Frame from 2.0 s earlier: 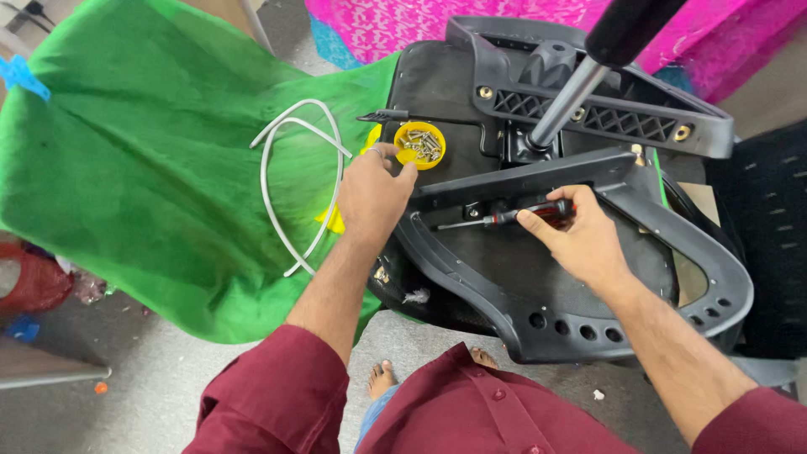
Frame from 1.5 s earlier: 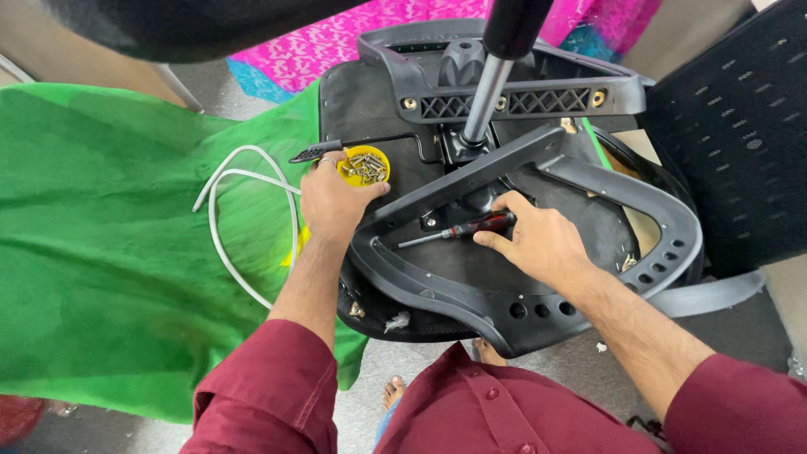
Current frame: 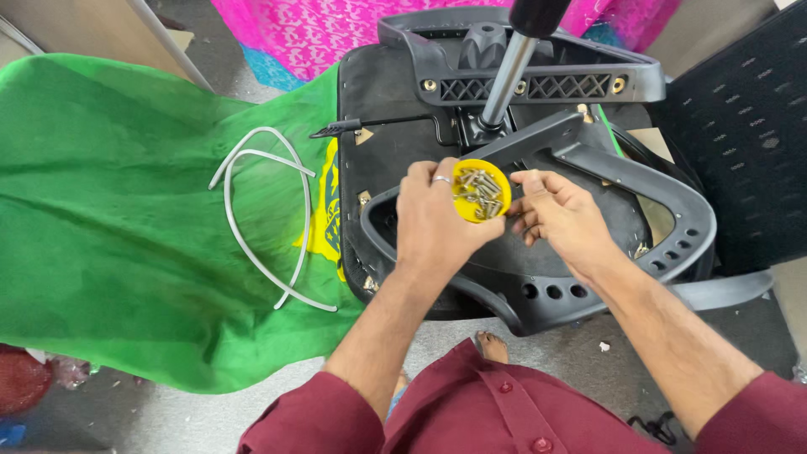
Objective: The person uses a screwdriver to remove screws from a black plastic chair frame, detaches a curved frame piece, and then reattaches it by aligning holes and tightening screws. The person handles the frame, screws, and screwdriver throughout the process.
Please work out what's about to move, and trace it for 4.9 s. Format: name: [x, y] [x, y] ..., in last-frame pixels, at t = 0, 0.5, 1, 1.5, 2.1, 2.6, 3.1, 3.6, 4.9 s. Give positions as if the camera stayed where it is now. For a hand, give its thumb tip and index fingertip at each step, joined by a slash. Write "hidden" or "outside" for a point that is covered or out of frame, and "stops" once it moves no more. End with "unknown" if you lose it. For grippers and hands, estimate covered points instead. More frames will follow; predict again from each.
yellow bowl of screws: [479, 192] [596, 220] outside outside outside outside hidden hidden hidden
red and black screwdriver: [472, 213] [476, 210] [476, 210] [476, 210] [476, 210] [476, 210] [476, 210] [476, 210] [414, 161]
left hand: [498, 221]/[455, 163] [603, 257]/[582, 180] [781, 326]/[772, 244] outside outside outside [785, 258]/[770, 221] [563, 201]/[551, 171] [388, 203]/[387, 204]
right hand: [524, 183]/[508, 185] [634, 233]/[608, 228] outside outside outside outside outside [587, 214]/[599, 192] [405, 175]/[416, 110]

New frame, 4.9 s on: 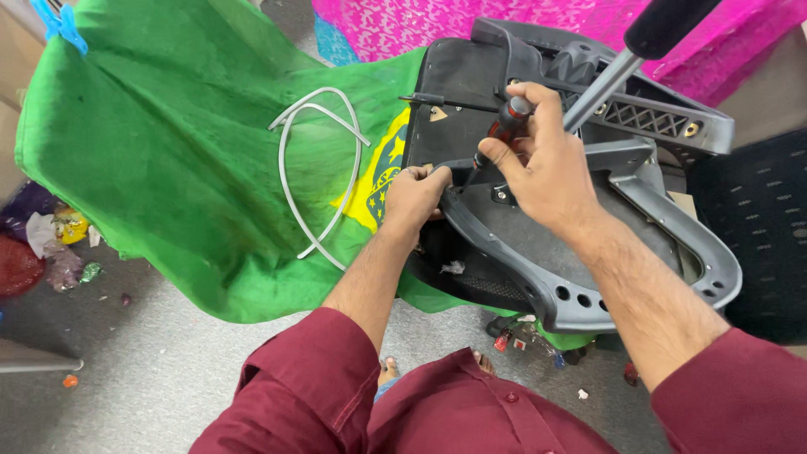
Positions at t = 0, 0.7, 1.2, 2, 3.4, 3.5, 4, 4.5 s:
red and black screwdriver: [497, 136] [469, 114] [459, 115] [462, 117] stops
black curved plastic armrest frame: [574, 240] [601, 243] stops
left hand: [448, 176]/[444, 179] [435, 165]/[428, 183] [441, 162]/[435, 185] [442, 164]/[435, 187] [439, 169]/[426, 196] stops
right hand: [486, 145]/[516, 91] [457, 137]/[469, 54] [454, 137]/[451, 62] [450, 144]/[454, 64] [456, 136]/[441, 97] [447, 132]/[453, 90] [445, 140]/[463, 92] [438, 139]/[461, 93]

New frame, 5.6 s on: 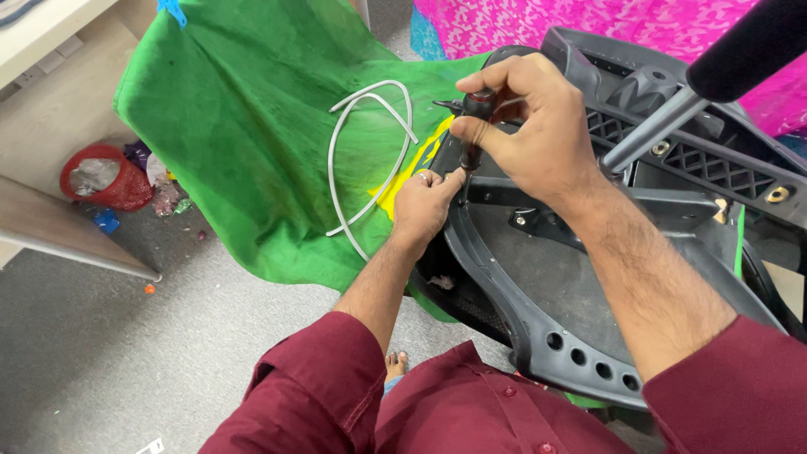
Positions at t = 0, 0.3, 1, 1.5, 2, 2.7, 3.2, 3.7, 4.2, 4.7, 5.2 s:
red and black screwdriver: [473, 136] [472, 134] [474, 137] [482, 129] [484, 128] [486, 130] [489, 128] [496, 132] [544, 121] [619, 136] [650, 166]
left hand: [461, 173]/[436, 200] [462, 171]/[438, 198] [461, 171]/[437, 198] [462, 170]/[437, 199] [464, 168]/[439, 199] [465, 168]/[439, 196] [466, 167]/[439, 196] [465, 166]/[437, 194] [460, 167]/[434, 189] [494, 197]/[497, 167] [516, 213]/[511, 206]
right hand: [459, 126]/[468, 89] [463, 118]/[467, 81] [474, 114]/[471, 85] [483, 113]/[483, 79] [491, 115]/[500, 74] [484, 130]/[497, 75] [491, 135]/[505, 78] [488, 134]/[515, 87] [550, 110]/[598, 62] [652, 118]/[727, 81] [688, 151]/[769, 126]

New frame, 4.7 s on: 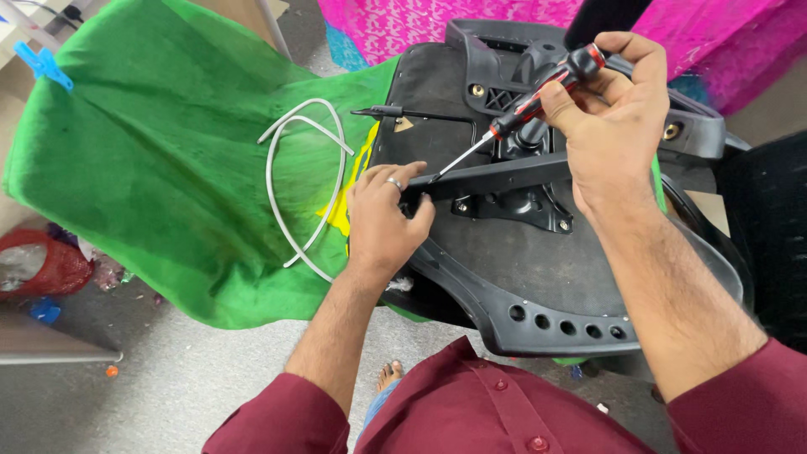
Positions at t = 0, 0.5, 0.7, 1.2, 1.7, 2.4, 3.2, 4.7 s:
red and black screwdriver: [523, 111] [559, 132] [582, 145] [607, 174] [551, 175] [482, 188] [482, 196] [464, 200]
left hand: [427, 195]/[421, 165] [453, 204]/[447, 198] [469, 226]/[464, 218] [480, 217]/[479, 207] [404, 190]/[392, 182] [418, 211]/[415, 195] [443, 230]/[437, 238] [437, 233]/[430, 241]
right hand: [547, 88]/[602, 41] [587, 112]/[648, 74] [598, 132]/[660, 97] [621, 170]/[680, 140] [543, 171]/[583, 134] [474, 203]/[505, 149] [471, 212]/[508, 162] [464, 202]/[484, 171]

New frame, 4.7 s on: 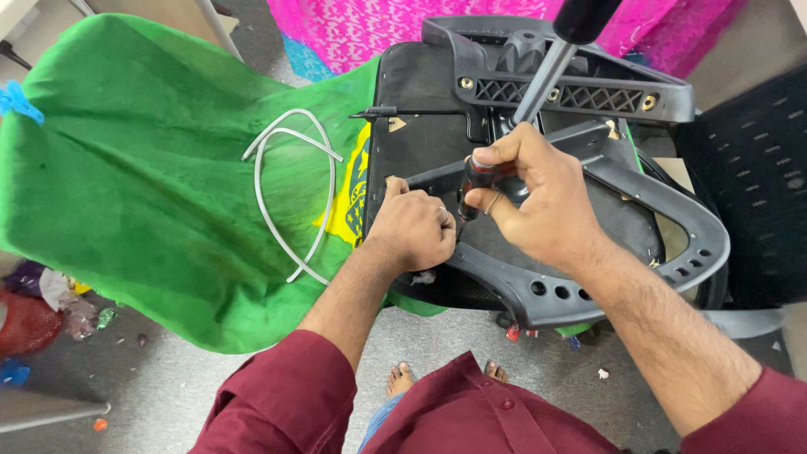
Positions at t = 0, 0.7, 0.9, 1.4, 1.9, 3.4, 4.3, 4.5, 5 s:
right hand: [472, 194]/[489, 160] [468, 188]/[476, 162] [467, 194]/[489, 155] [478, 194]/[498, 155] [480, 201]/[493, 170] [465, 197]/[488, 156] [476, 184]/[485, 143] [481, 185]/[459, 149] [484, 174]/[477, 139]

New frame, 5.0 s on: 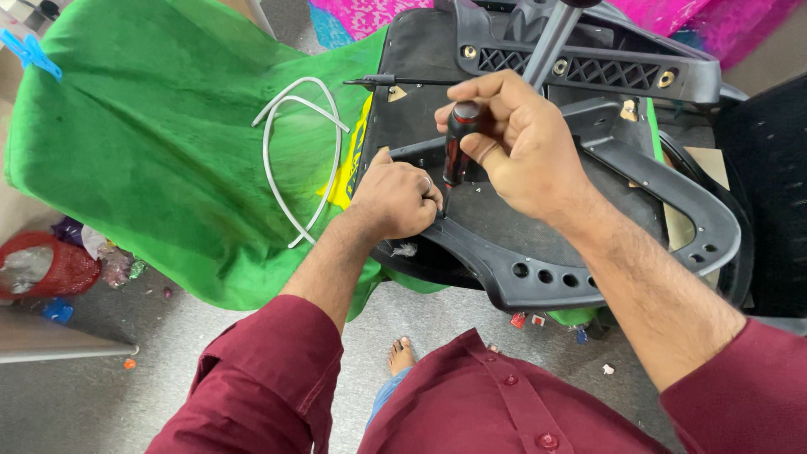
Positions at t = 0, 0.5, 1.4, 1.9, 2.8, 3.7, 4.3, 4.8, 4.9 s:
red and black screwdriver: [456, 149] [461, 148] [469, 144] [527, 136] [562, 169] [561, 164] [571, 169] stops
left hand: [426, 205]/[429, 215] [425, 206]/[430, 215] [427, 207]/[434, 215] [438, 224]/[444, 215] [437, 221]/[434, 215] [441, 203]/[442, 200] [467, 179]/[467, 178] [469, 209]/[475, 198] [492, 228]/[493, 208]
right hand: [464, 140]/[458, 101] [450, 162]/[461, 108] [470, 143]/[470, 97] [527, 132]/[550, 80] [555, 171]/[587, 126] [558, 165]/[589, 122] [566, 171]/[599, 129] [560, 177]/[605, 122] [562, 178]/[608, 123]

